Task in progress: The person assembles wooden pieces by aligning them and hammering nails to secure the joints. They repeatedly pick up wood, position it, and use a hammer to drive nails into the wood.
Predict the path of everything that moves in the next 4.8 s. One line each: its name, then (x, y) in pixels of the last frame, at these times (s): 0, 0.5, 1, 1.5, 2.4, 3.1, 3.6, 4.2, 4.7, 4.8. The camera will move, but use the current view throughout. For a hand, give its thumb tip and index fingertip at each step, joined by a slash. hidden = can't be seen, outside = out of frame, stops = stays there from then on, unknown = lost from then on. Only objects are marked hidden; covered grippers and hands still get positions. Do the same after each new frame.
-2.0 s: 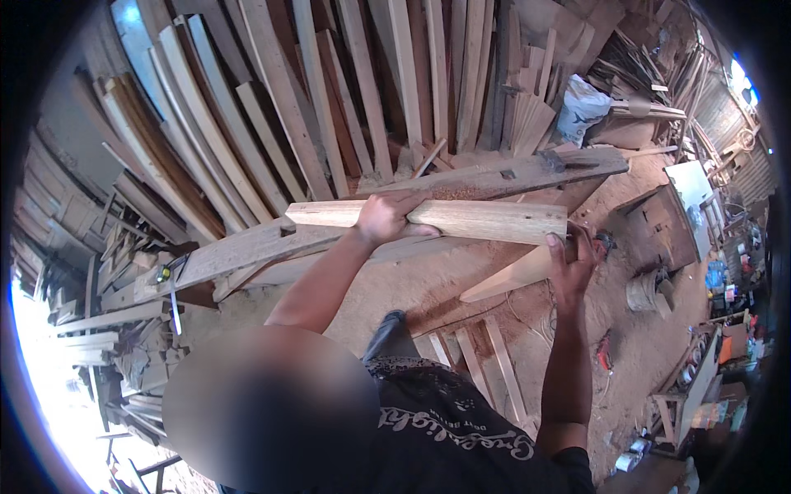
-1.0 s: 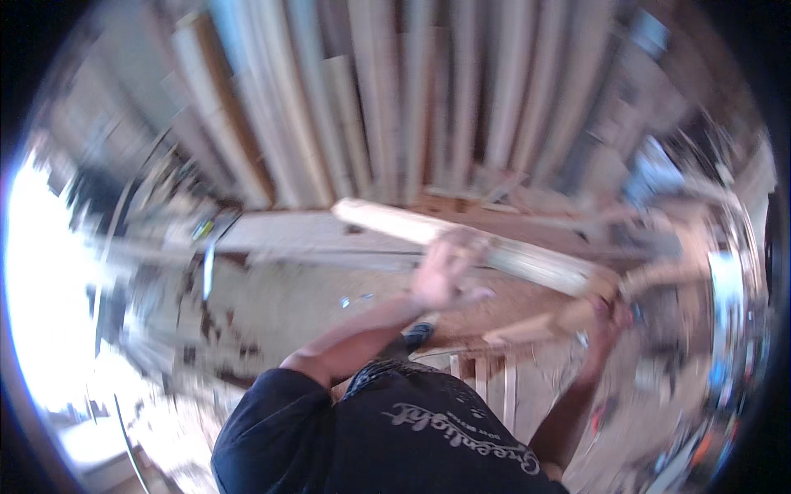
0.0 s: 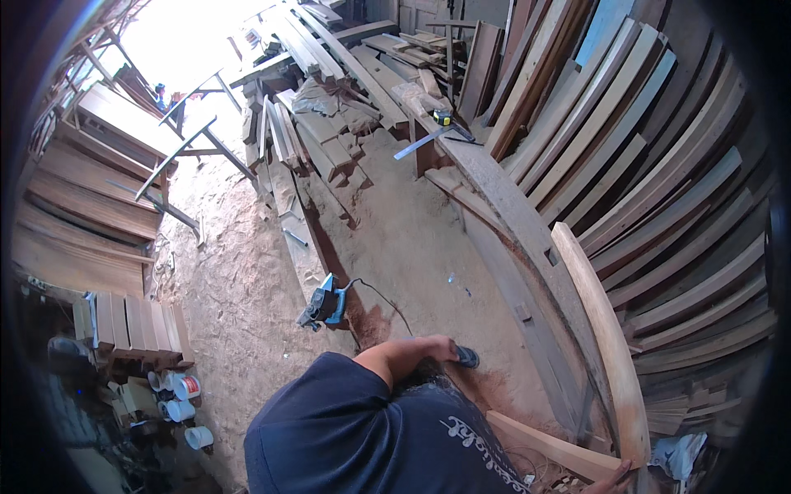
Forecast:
tapered wooden leg with nail holes: (611, 340) (601, 340) (602, 365) (600, 368) (619, 368) (593, 378) (525, 392) (520, 408) (513, 382) (509, 379)
tapered wooden leg: (556, 450) (553, 454) (559, 462) (583, 465) (586, 477) (571, 493) outside (549, 474) (554, 460) (555, 458)
left hand: (452, 360)/(450, 355) (515, 332)/(500, 331) (601, 303)/(578, 324) (577, 289)/(564, 296) (602, 381)/(617, 345) (576, 390)/(598, 358) (530, 378)/(543, 381) (531, 382)/(552, 391) (509, 370)/(536, 379) (504, 366)/(531, 375)
right hand: (631, 456)/(638, 457) (619, 468)/(628, 468) (600, 485)/(614, 486) (611, 449)/(625, 451) (604, 486)/(615, 470) outside outside (487, 479)/(535, 485) (505, 451)/(539, 461) (509, 450)/(540, 460)

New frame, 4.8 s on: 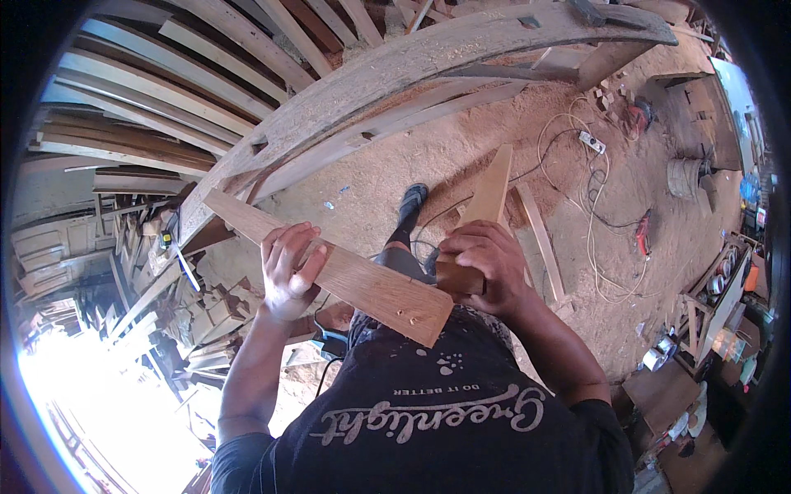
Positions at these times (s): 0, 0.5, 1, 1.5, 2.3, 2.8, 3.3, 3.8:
tapered wooden leg with nail holes: (334, 269) (328, 267) (334, 237) (319, 217) (276, 163) (235, 185) (244, 154) (232, 151)
tapered wooden leg: (486, 207) (474, 195) (475, 190) (481, 179) (398, 134) (390, 115) (431, 136) (408, 104)
left hand: (326, 264)/(322, 248) (318, 260)/(316, 245) (322, 236)/(326, 213) (307, 224)/(316, 195) (301, 185)/(288, 145) (341, 143)/(321, 94) (366, 122)/(361, 59) (353, 95)/(339, 45)
right hand: (436, 287)/(461, 256) (436, 271)/(442, 232) (447, 244)/(444, 205) (421, 244)/(411, 197) (363, 164)/(375, 115) (356, 146)/(363, 92) (382, 119)/(390, 72) (384, 93)/(390, 48)

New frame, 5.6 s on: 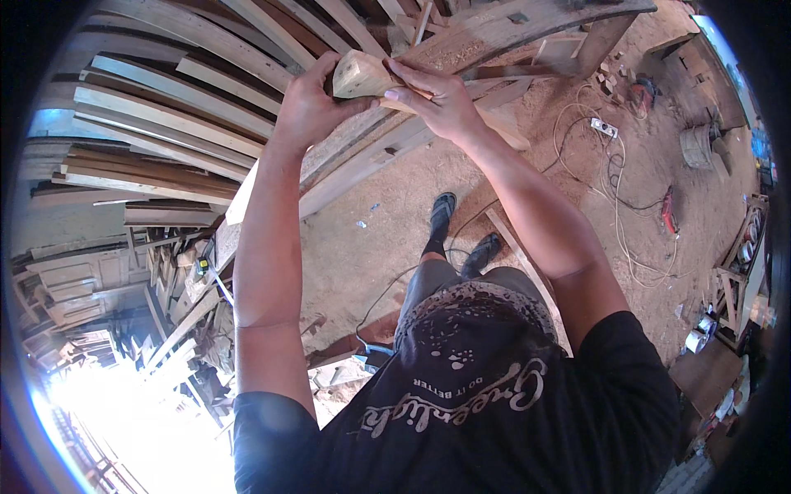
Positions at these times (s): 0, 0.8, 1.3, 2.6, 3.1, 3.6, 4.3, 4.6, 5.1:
tapered wooden leg with nail holes: (257, 179) (253, 178) (345, 81) (339, 136) (346, 123) (341, 110) (335, 108) (320, 94) (339, 99)
tapered wooden leg: (476, 119) (488, 116) (475, 110) (638, 142) (616, 121) (473, 106) (514, 124) (539, 130) (529, 140)
left hand: (376, 104)/(351, 66) (373, 98)/(352, 58) (372, 101)/(351, 65) (369, 154)/(344, 112) (383, 139)/(352, 99) (375, 129)/(347, 88) (345, 125)/(325, 86) (338, 119)/(315, 76) (348, 124)/(320, 79)
right hand: (391, 94)/(389, 64) (389, 92)/(391, 55) (383, 110)/(384, 66) (710, 168)/(709, 138) (678, 138)/(681, 109) (447, 117)/(456, 74) (395, 124)/(388, 83) (416, 112)/(396, 83) (421, 137)/(398, 101)

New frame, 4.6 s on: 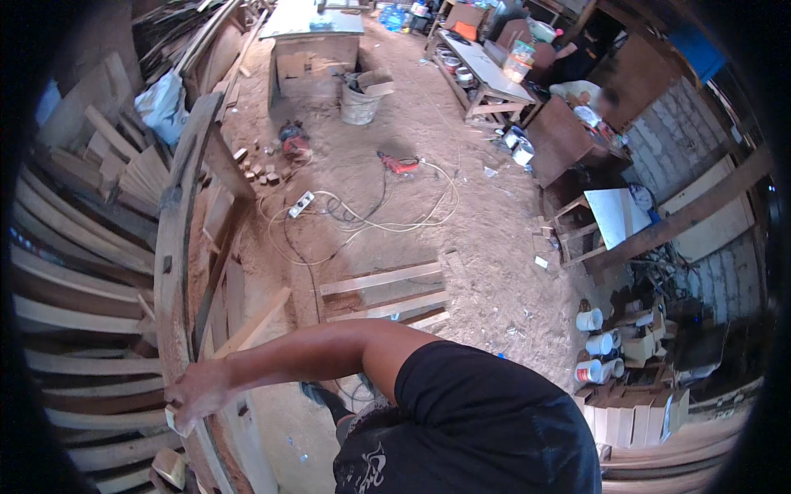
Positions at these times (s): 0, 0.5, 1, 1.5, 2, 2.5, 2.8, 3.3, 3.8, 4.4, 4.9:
tapered wooden leg with nail holes: (169, 468) (175, 461) (187, 478) outside outside outside outside outside outside (205, 483) (202, 481)
tapered wooden leg: (241, 336) (246, 347) (228, 371) (226, 381) (226, 381) (227, 381) (225, 386) (219, 385) (205, 342) (198, 302) (172, 266)
left hand: (190, 469)/(156, 462) (195, 467)/(159, 463) (203, 467)/(175, 462) (214, 460)/(185, 455) (213, 459)/(185, 454) (210, 457)/(182, 452) (211, 457)/(181, 450) (208, 455)/(177, 447) (193, 413)/(161, 391) (202, 385)/(176, 375) (202, 387)/(176, 378)
right hand: (199, 426)/(176, 425) (218, 431)/(189, 431) (213, 439)/(186, 427) (215, 438)/(186, 427) (214, 437)/(185, 427) (212, 435)/(184, 430) (213, 432)/(187, 432) (213, 435)/(185, 433) (214, 343)/(189, 312) (197, 275)/(186, 243) (140, 212)/(137, 206)

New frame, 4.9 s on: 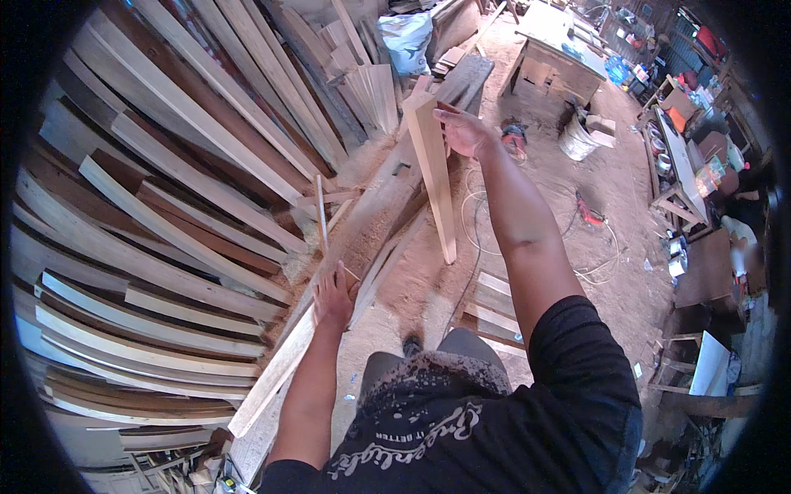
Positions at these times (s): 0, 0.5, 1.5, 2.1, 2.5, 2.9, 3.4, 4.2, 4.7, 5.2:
few loose nails: hidden hidden hidden hidden (584, 57) (584, 57) (584, 58) (579, 41) (585, 54) (591, 67)
left hand: (358, 285)/(338, 261) (352, 293)/(336, 269) (519, 235)/(504, 235) (527, 171)/(519, 174) (549, 99)/(545, 103) (551, 102)/(547, 106) (573, 59)/(567, 59) (567, 42)/(563, 45) stops
right hand: (436, 110)/(423, 103) (458, 158)/(458, 158) (568, 255)/(567, 261) (584, 189)/(584, 192) (595, 113)/(595, 118) (583, 68)/(586, 69) (584, 66)/(583, 68) (576, 47)/(576, 50) (585, 67)/(588, 66) (589, 72)/(593, 77)

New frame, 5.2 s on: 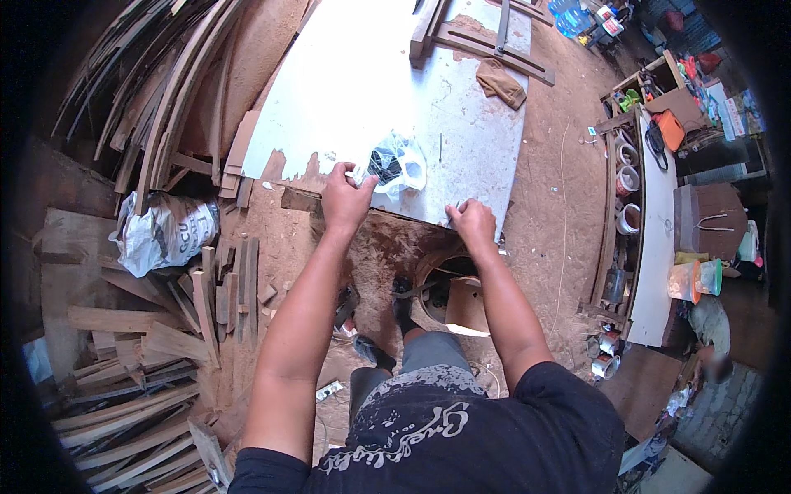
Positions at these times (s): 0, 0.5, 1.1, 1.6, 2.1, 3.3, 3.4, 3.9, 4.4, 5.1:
white plastic bag of nails: (393, 168) (400, 163) (370, 191) (333, 381) (361, 487) outside outside outside outside outside
few loose nails: (450, 214) (446, 143) hidden hidden hidden outside outside outside hidden hidden
left hand: (373, 175)/(355, 170) (371, 161)/(358, 163) (381, 155)/(383, 159) (355, 367)/(351, 358) (349, 491)/(353, 481) outside outside outside outside outside
right hand: (452, 206)/(466, 211) (443, 146)/(451, 146) (399, 160)/(396, 153) (367, 335)/(357, 327) (344, 454)/(340, 447) (306, 491)/(304, 483) outside outside outside outside

